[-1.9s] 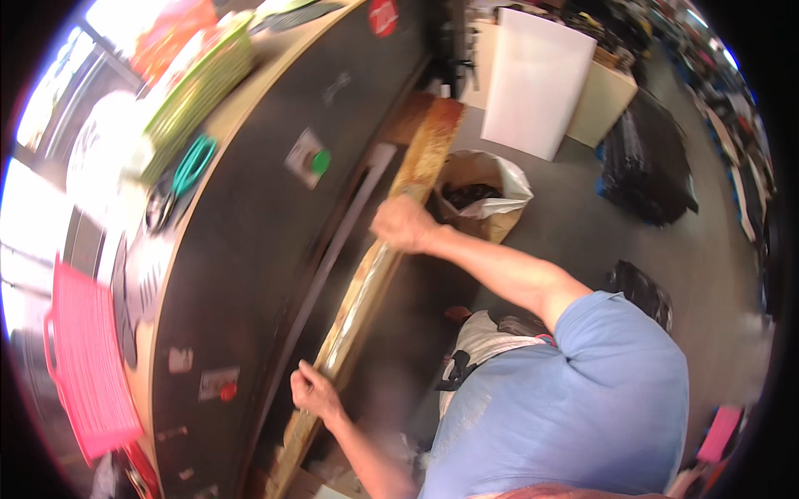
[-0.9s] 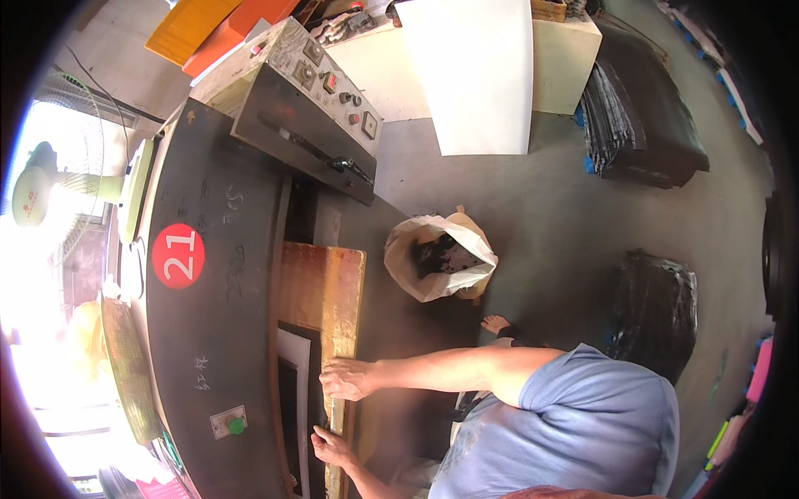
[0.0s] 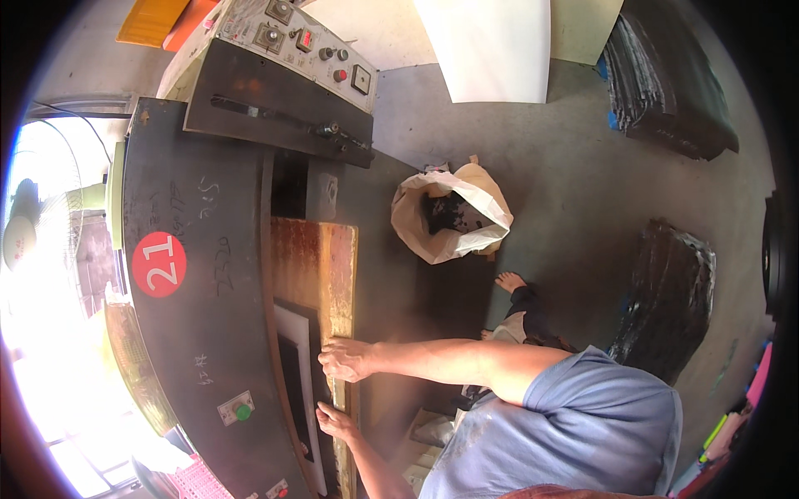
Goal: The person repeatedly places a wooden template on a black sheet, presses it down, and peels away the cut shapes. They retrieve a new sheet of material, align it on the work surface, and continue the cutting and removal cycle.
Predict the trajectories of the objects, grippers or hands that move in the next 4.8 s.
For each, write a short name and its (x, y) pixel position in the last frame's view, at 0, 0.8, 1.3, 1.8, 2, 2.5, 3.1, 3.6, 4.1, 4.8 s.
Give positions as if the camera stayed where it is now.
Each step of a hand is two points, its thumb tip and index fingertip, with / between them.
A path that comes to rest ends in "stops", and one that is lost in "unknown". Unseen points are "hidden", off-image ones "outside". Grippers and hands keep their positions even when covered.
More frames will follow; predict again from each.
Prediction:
wooden cutting die template: hidden hidden (276, 433) (268, 425) (262, 425) (265, 401) (265, 400) hidden hidden (299, 420)
wooden sliding press tray: (315, 380) (312, 344) (313, 409) (277, 434) (277, 434) (277, 434) (295, 409) (309, 403) (310, 398) (353, 405)
left hand: (318, 402)/(330, 411) (338, 389)/(334, 388) (345, 427)/(336, 425) (281, 441)/(269, 435) (282, 438)/(271, 433) (280, 437)/(268, 434) (310, 434)/(308, 435) (293, 427)/(298, 430) (302, 427)/(308, 430) (310, 435)/(298, 430)
right hand: (333, 377)/(336, 372) (334, 357)/(338, 353) (302, 371)/(299, 365) (288, 437)/(260, 421) (276, 436)/(253, 416) (285, 411)/(256, 402) (188, 338)/(195, 334) (285, 358)/(291, 357) (286, 357)/(292, 354) (314, 435)/(284, 420)

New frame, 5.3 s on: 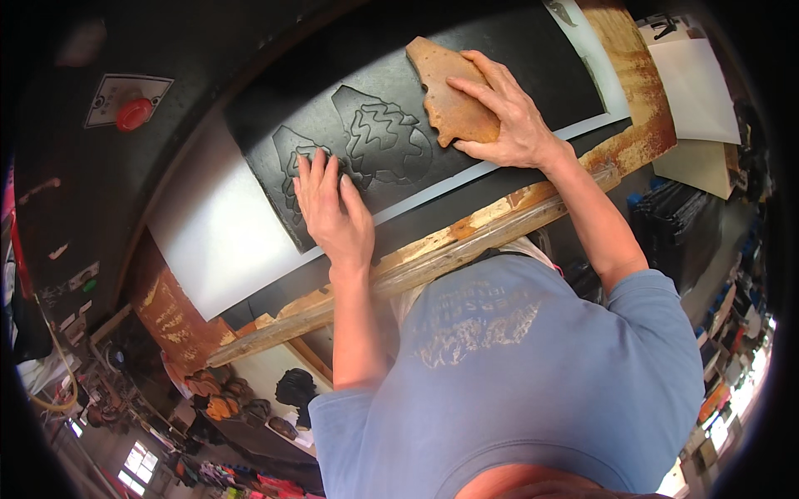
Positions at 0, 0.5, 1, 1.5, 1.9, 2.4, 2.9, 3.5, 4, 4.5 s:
wooden cutting die template: (452, 94) (476, 77) (476, 77) (476, 77) (476, 77) (439, 92) (483, 79) (471, 72) (491, 66) (491, 66)
wooden sliding press tray: (399, 168) (412, 158) (479, 150) (487, 151) (450, 153) (422, 152) (422, 152) (422, 152) (413, 168) (460, 102)
left hand: (342, 182)/(335, 159) (420, 224)/(421, 215) (483, 178)/(469, 181) (504, 189)/(487, 193) (469, 201)/(459, 205) (376, 154)/(363, 127) (365, 160)/(351, 133) (402, 222)/(405, 211) (415, 209)/(413, 210) (388, 141)/(376, 148)
right hand: (463, 135)/(449, 80) (494, 96)/(499, 41) (641, 100)/(637, 98) (617, 128)/(615, 129) (563, 119)/(578, 91) (444, 129)/(437, 63) (487, 120)/(486, 68) (479, 111)/(478, 57) (523, 59)/(541, 46) (492, 94)/(496, 98)

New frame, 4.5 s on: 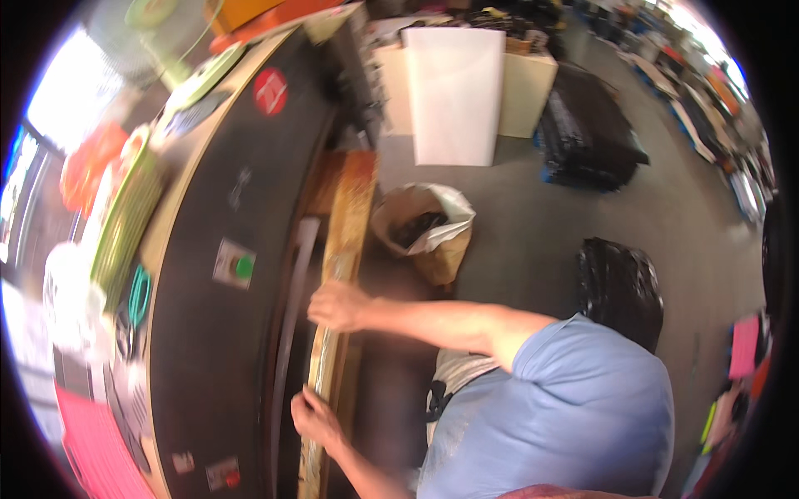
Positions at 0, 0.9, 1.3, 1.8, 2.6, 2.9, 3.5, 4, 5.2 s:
wooden cutting die template: (301, 307) (301, 307) (301, 307) (298, 305) (314, 263) (278, 263) (277, 268) (276, 269) hidden
wooden sliding press tray: (320, 334) (320, 312) (331, 349) (331, 349) (331, 349) (331, 349) (331, 349) (331, 349) (321, 333)
left hand: (308, 389)/(310, 396) (331, 387)/(332, 399) (299, 373)/(290, 368) (302, 365)/(287, 357) (297, 360)/(284, 353) (296, 362)/(284, 355) (296, 362)/(284, 355) (295, 371)/(284, 361) (312, 366)/(316, 376)
right hand: (317, 318)/(324, 315) (324, 336)/(313, 320) (321, 375)/(294, 344) (316, 320)/(295, 288) (340, 284)/(319, 246) (305, 280)/(286, 250) (313, 276)/(292, 256) (312, 277)/(292, 256) (321, 297)/(331, 296)

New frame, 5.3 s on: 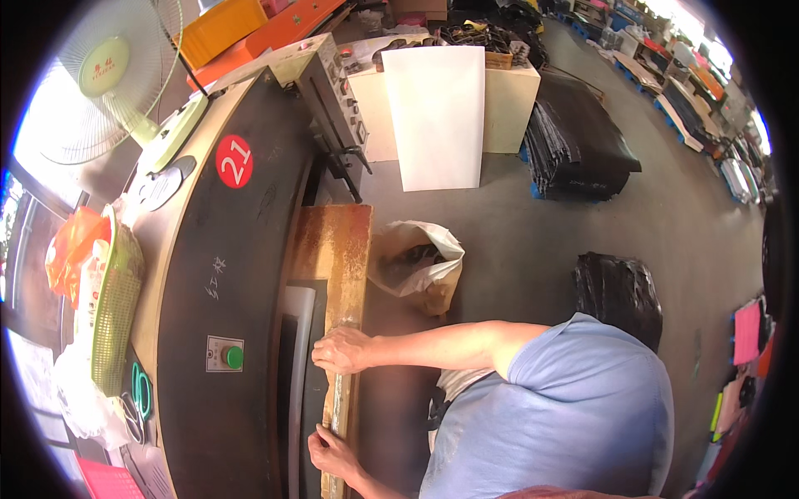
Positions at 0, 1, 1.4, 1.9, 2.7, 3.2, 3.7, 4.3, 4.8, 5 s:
wooden cutting die template: hidden (316, 348) (332, 352) (282, 327) (342, 276) stops
wooden sliding press tray: (322, 380) (365, 393) (372, 392) (374, 411) stops
black cut-out pieces: (333, 497) (333, 497) (333, 497) (333, 497) (333, 497) (341, 460) (349, 461) (326, 453) (344, 447) (339, 420)
left hand: (318, 427)/(322, 435) (433, 424)/(434, 428) (444, 435)/(448, 435) (314, 490)/outside (289, 498)/(287, 494) (287, 494)/(283, 488) outside/(279, 495) (307, 492)/(311, 488) (310, 491)/(312, 486) (303, 487)/(301, 484)
right hand: (318, 363)/(328, 361) (346, 364)/(322, 330) (350, 375)/(310, 349) (287, 333)/(274, 303) (311, 300)/(304, 281) (299, 492)/(284, 477) (319, 493)/(308, 492) (285, 471)/(286, 466) (289, 482)/(288, 478) (291, 457)/(293, 452)

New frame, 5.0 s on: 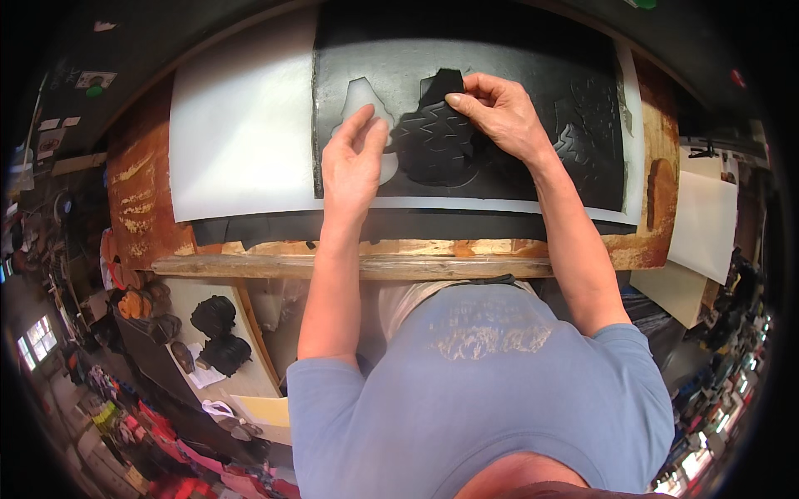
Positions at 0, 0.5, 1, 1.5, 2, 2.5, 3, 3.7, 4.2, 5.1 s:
black cut-out pieces: (437, 131) (436, 134) (441, 128) (526, 155) (500, 132) (495, 142) (577, 178) (552, 145) (545, 160) (546, 151)
left hand: (386, 121)/(368, 109) (392, 100)/(391, 103) (428, 101)/(417, 86) (425, 120)/(433, 120) (473, 101)/(470, 98) (478, 110)/(477, 101) (480, 130)/(475, 128) (537, 120)/(530, 112) (546, 124)/(546, 109) (578, 197)/(583, 174)
right hand: (446, 100)/(446, 99) (442, 99)/(446, 85) (441, 110)/(449, 91) (544, 135)/(542, 129) (513, 106)/(525, 88) (522, 136)/(533, 109) (612, 171)/(626, 150) (567, 128)/(579, 108) (569, 164)/(583, 147) (579, 171)/(586, 154)

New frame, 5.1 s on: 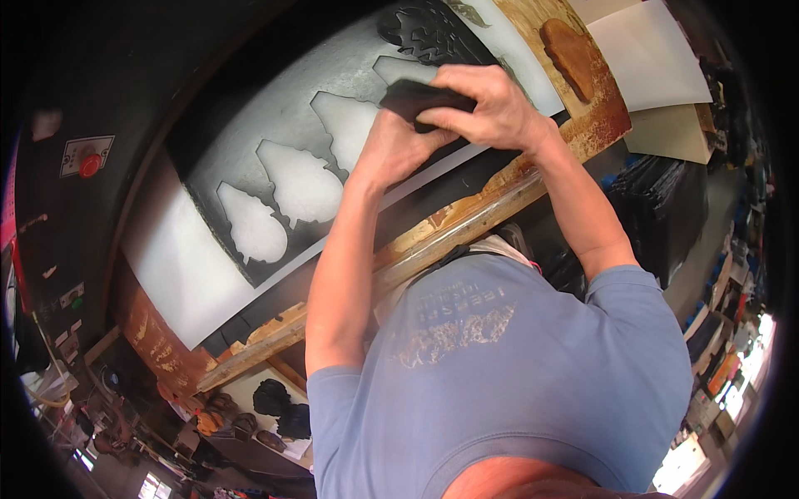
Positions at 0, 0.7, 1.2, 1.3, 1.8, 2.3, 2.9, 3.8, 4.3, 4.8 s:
black cut-out pieces: (424, 105) (382, 99) (481, 48) outside (421, 26) (420, 23) outside (529, 2) outside (400, 36)
left hand: (460, 135)/(453, 108) (396, 122)/(400, 108) (376, 77)/(399, 85) (379, 75)/(397, 81) (394, 57)/(407, 57) (389, 54)/(412, 53) (407, 73)/(382, 46) (413, 30)/(402, 5) (444, 7)/(438, 11) (416, 25)/(416, 18)
right hand: (435, 114)/(431, 92) (443, 78)/(440, 38) (500, 57)/(487, 22) (498, 29)/outside (432, 38)/(437, 7) (413, 46)/(442, 18) outside/(469, 4) (519, 5)/outside outside (462, 1)/outside

